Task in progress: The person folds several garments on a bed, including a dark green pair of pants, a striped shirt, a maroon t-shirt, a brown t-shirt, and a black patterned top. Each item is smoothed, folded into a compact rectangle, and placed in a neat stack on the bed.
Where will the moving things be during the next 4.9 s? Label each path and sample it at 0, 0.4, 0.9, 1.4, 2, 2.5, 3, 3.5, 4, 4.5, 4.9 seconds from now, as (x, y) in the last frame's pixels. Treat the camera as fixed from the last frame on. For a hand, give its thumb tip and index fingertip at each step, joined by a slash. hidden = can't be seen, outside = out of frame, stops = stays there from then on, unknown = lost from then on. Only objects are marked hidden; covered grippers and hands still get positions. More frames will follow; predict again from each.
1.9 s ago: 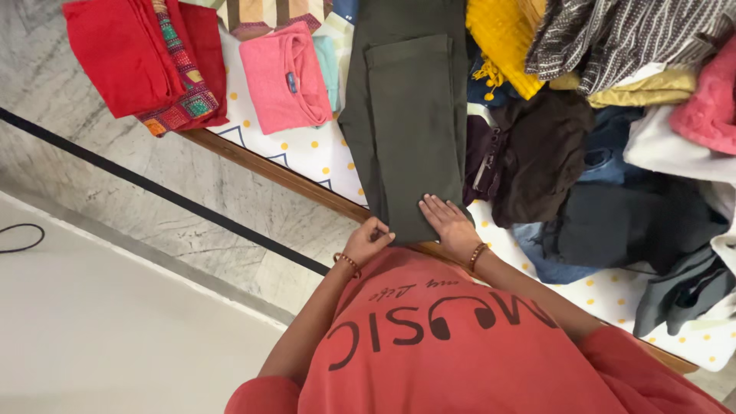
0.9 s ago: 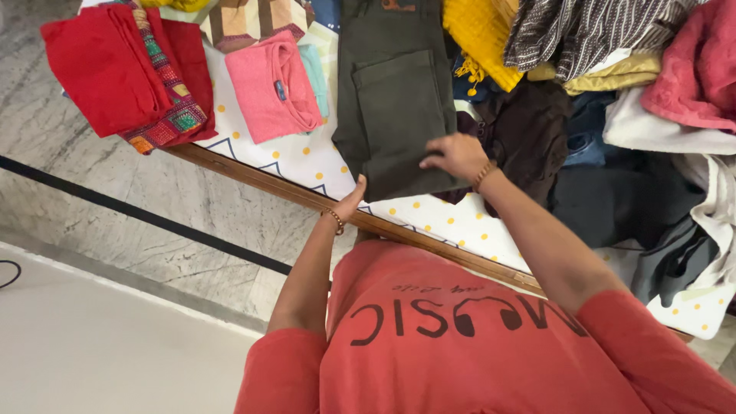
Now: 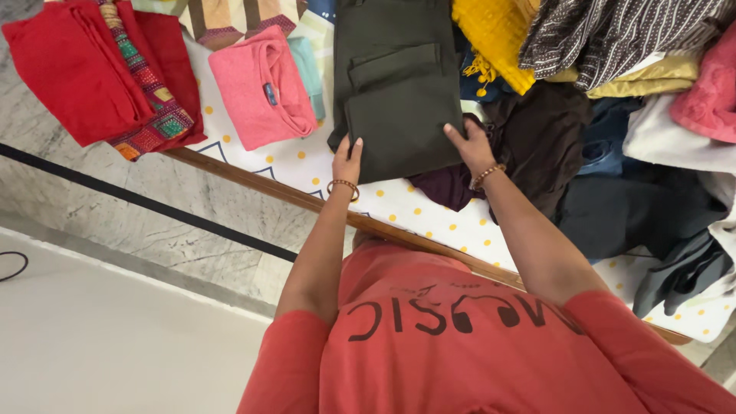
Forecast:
dark green pants: (397, 92) (395, 92) (395, 107) (395, 104) (395, 100) (394, 93) (398, 96) (396, 95) (398, 101) (410, 149) (427, 190)
left hand: (360, 142)/(354, 133) (371, 168)/(360, 165) (363, 184)/(352, 190) (352, 162)/(341, 171) (327, 98)/(327, 110) (348, 93)/(341, 93) (344, 95)/(340, 93) (362, 101)/(357, 106) (373, 102)/(374, 96) (364, 153)/(380, 140) (343, 196)/(363, 177)
right hand: (446, 130)/(450, 123) (440, 148)/(451, 142) (438, 176)/(461, 148) (421, 185)/(399, 159) (412, 110)/(421, 88) (405, 50)/(409, 35) (404, 86)/(426, 46) (403, 117)/(417, 78) (428, 129)/(438, 107) (478, 156)/(445, 153) (507, 191)/(474, 186)

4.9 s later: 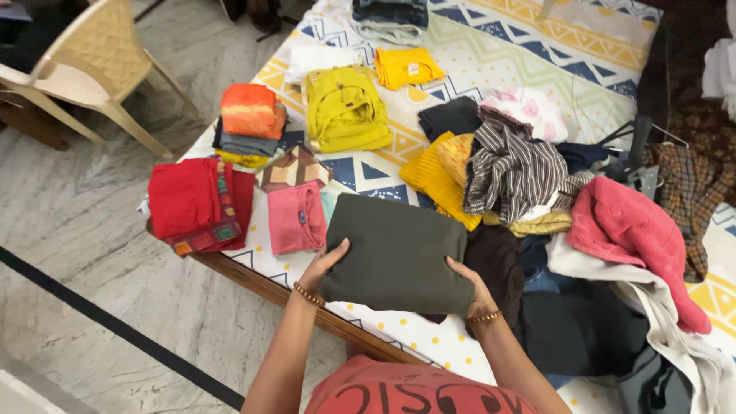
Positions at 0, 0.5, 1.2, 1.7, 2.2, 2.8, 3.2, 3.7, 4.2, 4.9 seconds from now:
dark green pants: (397, 253) (349, 244) (192, 228) (159, 164) (133, 117) (162, 112) (204, 94) (249, 21) outside outside
left hand: (346, 241)/(358, 239) (243, 268)/(294, 253) (83, 302)/(139, 287) (34, 260)/(84, 251) outside/(49, 216) (14, 148)/(52, 153) (67, 92)/(96, 104) (149, 10)/(172, 25) outside outside
right hand: (449, 260)/(430, 263) (411, 250)/(398, 247) (218, 231)/(224, 223) (162, 161)/(180, 150) (126, 112)/(144, 107) (131, 97)/(149, 97) (173, 74)/(189, 74) (232, 0)/(243, 6) outside outside

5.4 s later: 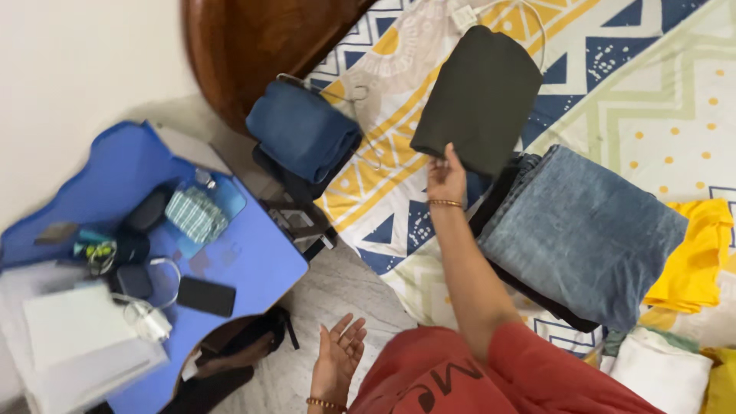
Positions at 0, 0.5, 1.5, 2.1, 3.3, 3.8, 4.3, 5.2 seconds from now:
dark green pants: (480, 101) (462, 128) (516, 63) stops
left hand: (321, 326)/(352, 315) (325, 306)/(352, 303) (561, 389)/(575, 375) outside outside outside outside outside
right hand: (448, 148)/(452, 145) (420, 156)/(413, 160) outside outside outside outside outside outside

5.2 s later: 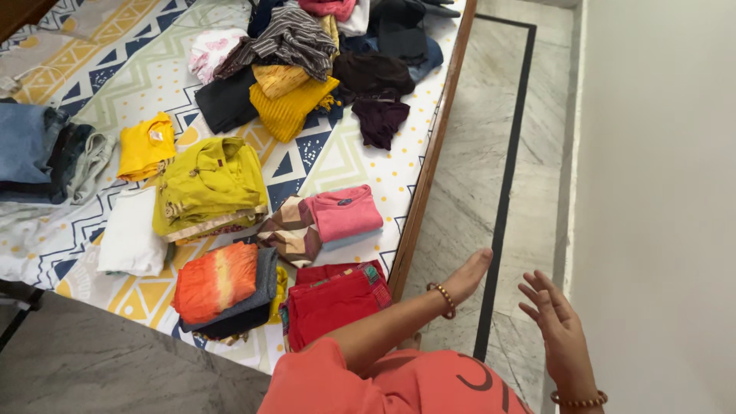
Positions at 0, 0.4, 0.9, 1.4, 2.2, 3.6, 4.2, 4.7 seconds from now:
brown and white striped garment: (294, 40) (294, 40) (294, 40) (294, 40) (298, 42) (437, 7) outside outside
left hand: (488, 250)/(488, 247) (475, 211)/(476, 217) (473, 142)/(473, 149) (402, 83)/(396, 93) (349, 34)/(344, 42) outside outside outside
right hand: (544, 292)/(536, 273) (544, 217)/(531, 210) (563, 116)/(546, 117) (533, 76)/(518, 84) (489, 11)/(480, 23) outside outside outside

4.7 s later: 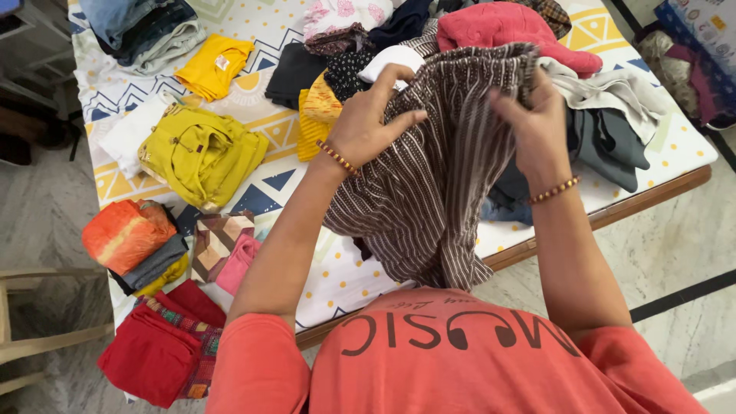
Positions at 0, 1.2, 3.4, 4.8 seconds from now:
brown and white striped garment: (437, 167) (434, 189) (430, 132) (452, 160)
left hand: (422, 115)/(405, 80) (422, 107)/(425, 101) unknown
right hand: (495, 96)/(511, 64) (426, 155)/(429, 136) (477, 165)/(460, 154) (499, 79)/(493, 65)

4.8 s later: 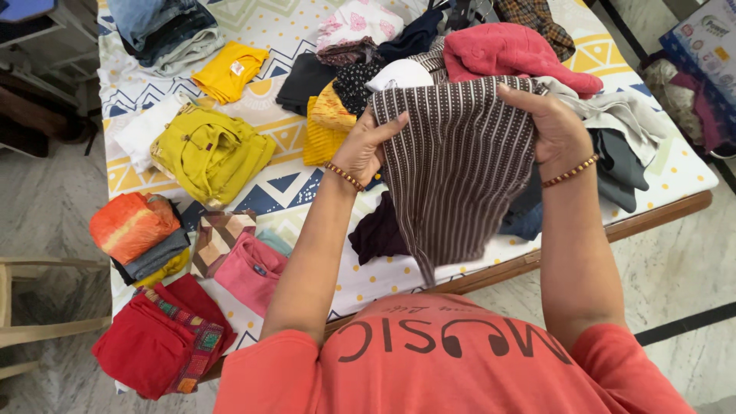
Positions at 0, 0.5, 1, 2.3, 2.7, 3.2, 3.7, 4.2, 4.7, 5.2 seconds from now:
brown and white striped garment: (454, 167) (443, 162) (448, 167) (449, 150) (434, 145) (458, 151) (445, 134) (409, 127) (419, 118) (433, 118)
left hand: (400, 121)/(401, 101) (391, 121)/(382, 97) (412, 119)/(430, 121) (385, 113)/(385, 113) (372, 87)/(382, 82) (389, 171)/(406, 163) (365, 124)/(377, 112) (370, 88)/(378, 72) (324, 74)/(351, 71) (363, 85)/(365, 73)
right hand: (503, 91)/(498, 77) (516, 106)/(514, 93) (507, 105)/(504, 98) (531, 73)/(527, 74) (514, 92)/(512, 93) (519, 63)/(518, 62) (530, 51)/(528, 57) (501, 94)/(499, 96) (526, 50)/(527, 52) (515, 46)/(540, 29)

